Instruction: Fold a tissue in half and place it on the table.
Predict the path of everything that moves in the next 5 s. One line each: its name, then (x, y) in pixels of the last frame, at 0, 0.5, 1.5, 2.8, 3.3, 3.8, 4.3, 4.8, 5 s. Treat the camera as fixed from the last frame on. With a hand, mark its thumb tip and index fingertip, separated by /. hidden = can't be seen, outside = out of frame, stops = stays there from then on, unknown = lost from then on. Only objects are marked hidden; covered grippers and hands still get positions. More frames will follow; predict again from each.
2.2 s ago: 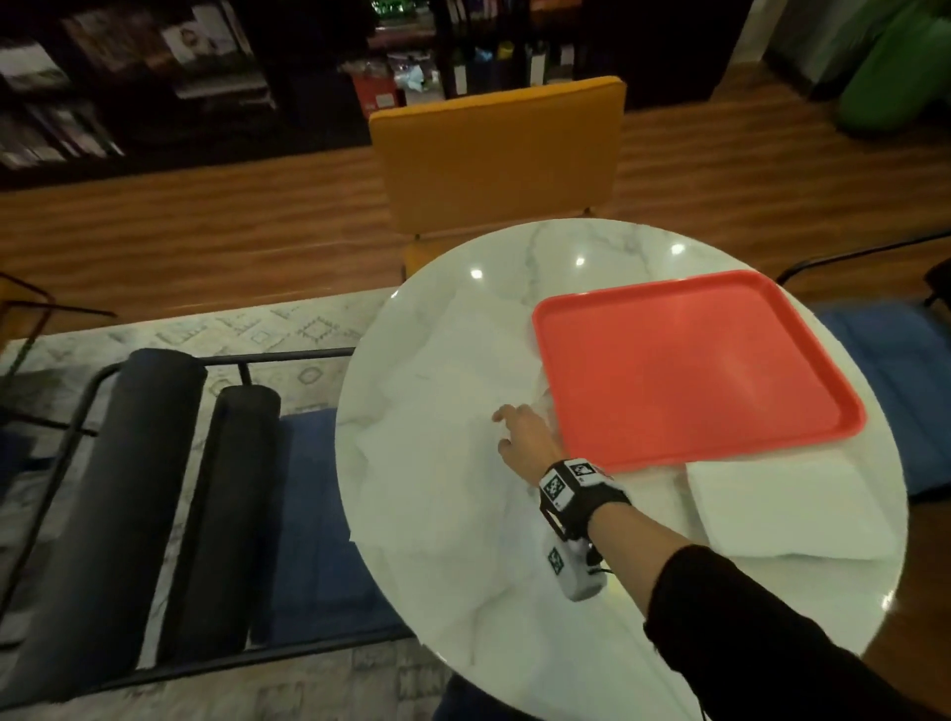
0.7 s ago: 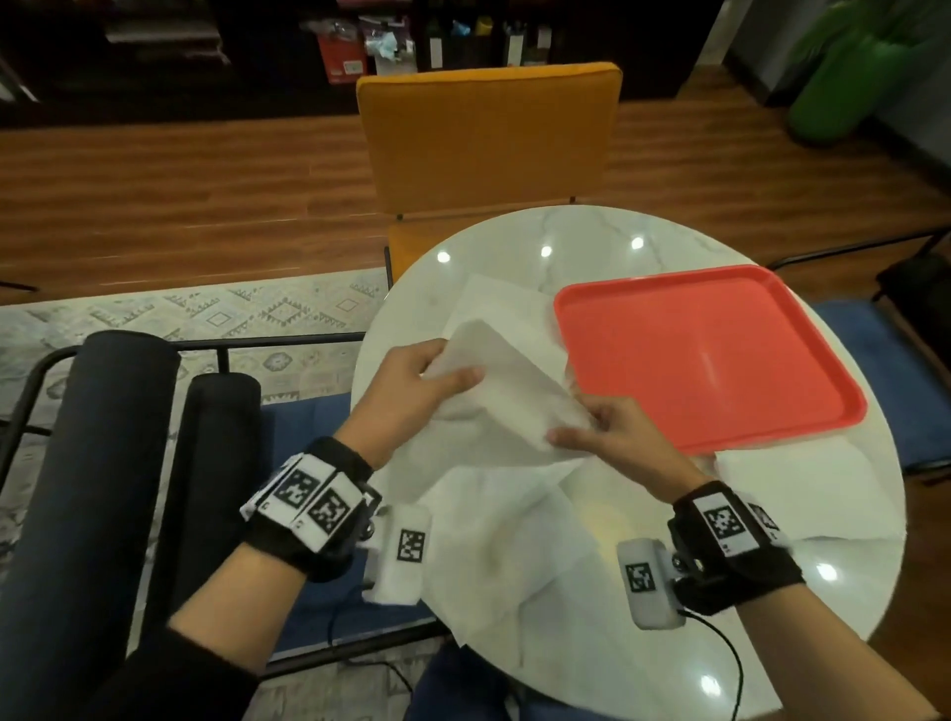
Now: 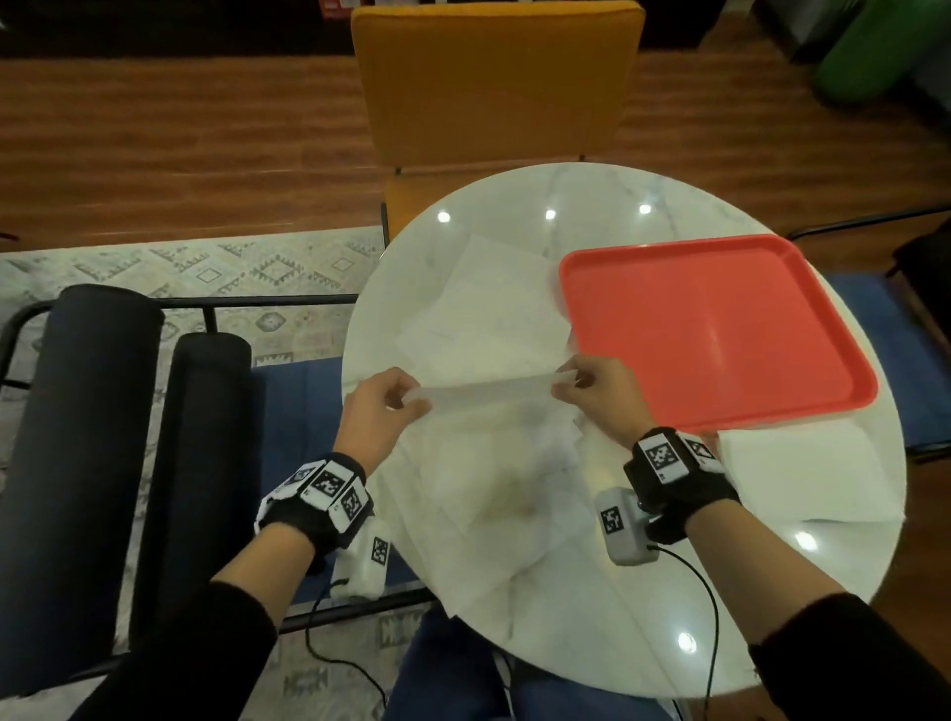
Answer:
white paper tissue: (493, 424) (494, 447) (489, 439) (830, 480) (808, 476) stops
left hand: (429, 403)/(419, 401) (388, 470)/(416, 455) (449, 444)/(445, 407) (667, 482)/(664, 471) unknown
right hand: (556, 390)/(555, 386) (601, 437)/(571, 426) (528, 438)/(534, 398) (897, 466)/(888, 477) unknown

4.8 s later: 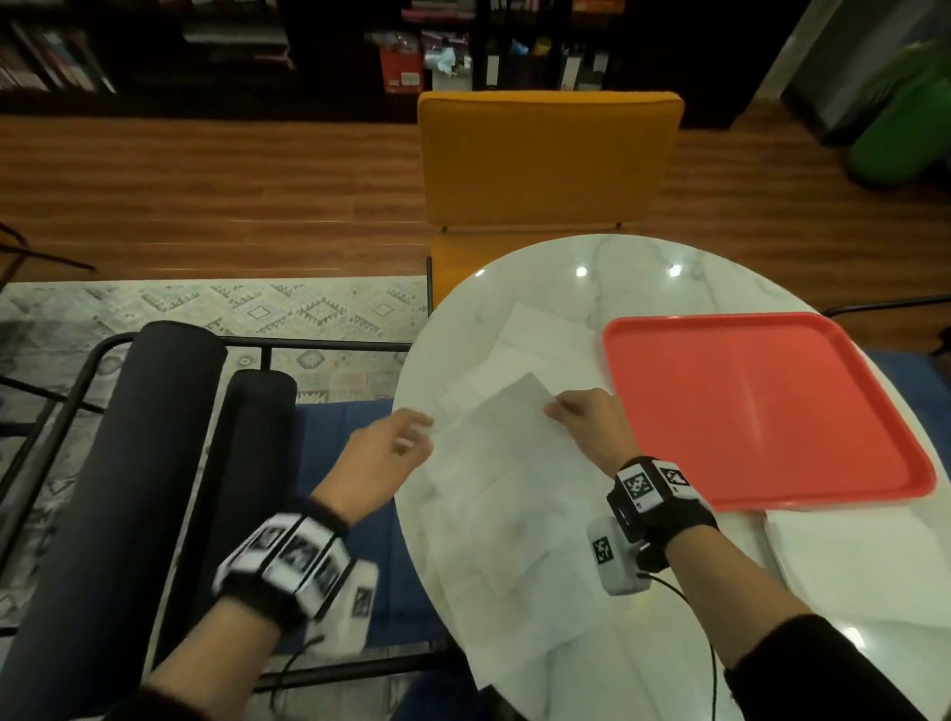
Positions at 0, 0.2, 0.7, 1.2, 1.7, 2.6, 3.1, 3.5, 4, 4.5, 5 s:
white paper tissue: (508, 468) (517, 467) (562, 407) (536, 511) (540, 491) (534, 528) (536, 523) (619, 512) (847, 551) (859, 556) (870, 562)
left hand: (430, 445)/(436, 427) (516, 409)/(518, 383) (512, 433)/(508, 414) (477, 460)/(467, 466) (470, 530)/(472, 526) (527, 558)/(493, 479) (505, 510)/(488, 465) (615, 509)/(619, 509) (755, 539)/(748, 509) unknown
right hand: (549, 407)/(558, 430) (542, 417)/(533, 406) (609, 396)/(610, 406) (603, 466)/(601, 463) (618, 529)/(612, 519) (571, 528)/(578, 485) (584, 525)/(594, 486) (616, 530)/(610, 497) (948, 556)/(930, 550) unknown

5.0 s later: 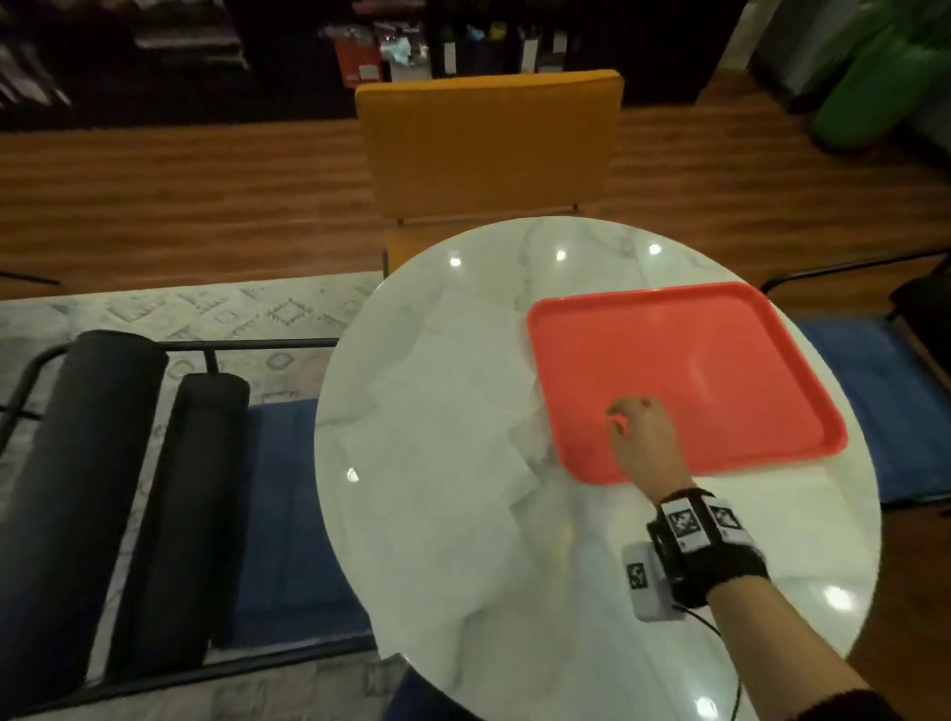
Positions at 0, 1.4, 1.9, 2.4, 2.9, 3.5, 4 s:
white paper tissue: (446, 453) (470, 444) (489, 417) (459, 431) (461, 489) (461, 507) (462, 509)

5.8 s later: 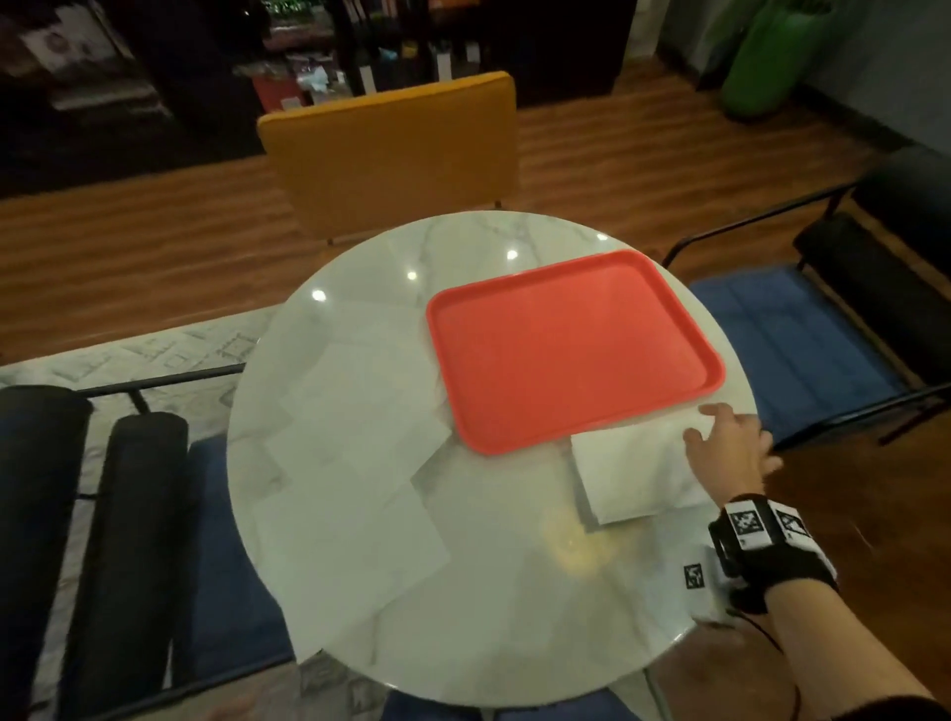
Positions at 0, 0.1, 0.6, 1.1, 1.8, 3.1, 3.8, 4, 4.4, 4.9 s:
white paper tissue: (349, 461) (349, 461) (349, 461) (327, 448) (275, 420) (321, 491) (325, 519) (326, 523) (353, 515) (371, 502)

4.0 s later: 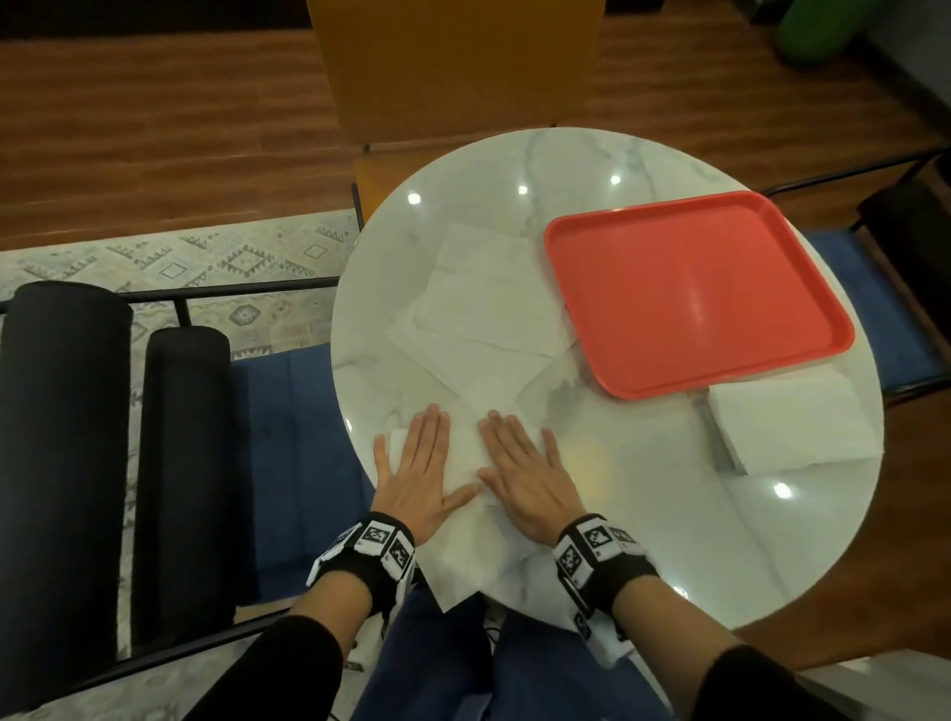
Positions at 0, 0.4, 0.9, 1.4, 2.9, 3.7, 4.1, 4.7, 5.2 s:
white paper tissue: (468, 461) (492, 453) (527, 443) (529, 441) (787, 426) (796, 419) stops
white paper tissue: (468, 550) (468, 550) (468, 550) (468, 550) (468, 550) (468, 550) (485, 465) (522, 407) (487, 424)
left hand: (479, 479)/(443, 417) (483, 464)/(445, 401) (509, 427)/(508, 401) (510, 402)/(506, 400) (619, 431)/(641, 425) (385, 616)/(389, 608) (361, 597)/(372, 588) (550, 391)/(547, 348) (425, 409)/(426, 403)
right hand: (486, 469)/(484, 422) (541, 445)/(539, 426) (564, 424)/(573, 418) (604, 445)/(587, 410) (827, 405)/(815, 399) (738, 370)/(735, 351) (548, 424)/(557, 409) (536, 382)/(542, 362) (538, 372)/(532, 362)

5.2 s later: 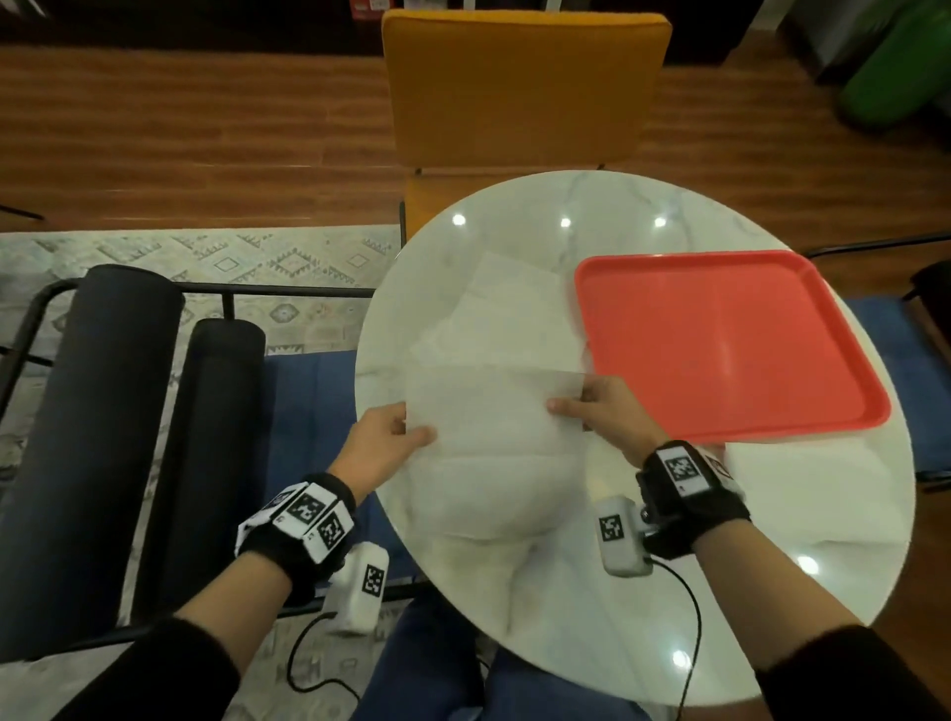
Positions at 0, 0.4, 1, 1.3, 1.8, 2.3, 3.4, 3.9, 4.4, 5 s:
white paper tissue: (495, 450) (490, 451) (502, 458) (492, 472) (498, 465) (539, 444) (813, 487) stops
white paper tissue: (517, 312) (517, 312) (517, 312) (517, 312) (517, 312) (517, 312) (517, 312) (517, 312) (507, 326) (492, 348)
left hand: (436, 427)/(438, 421) (408, 455)/(426, 444) (482, 444)/(470, 397) (477, 493)/(444, 455) (460, 444)/(440, 414) (539, 453)/(542, 426) unknown
right hand: (551, 406)/(547, 395) (557, 443)/(553, 433) (515, 430)/(505, 396) (488, 483)/(485, 439) (555, 474)/(558, 437) (556, 474)/(552, 410) unknown

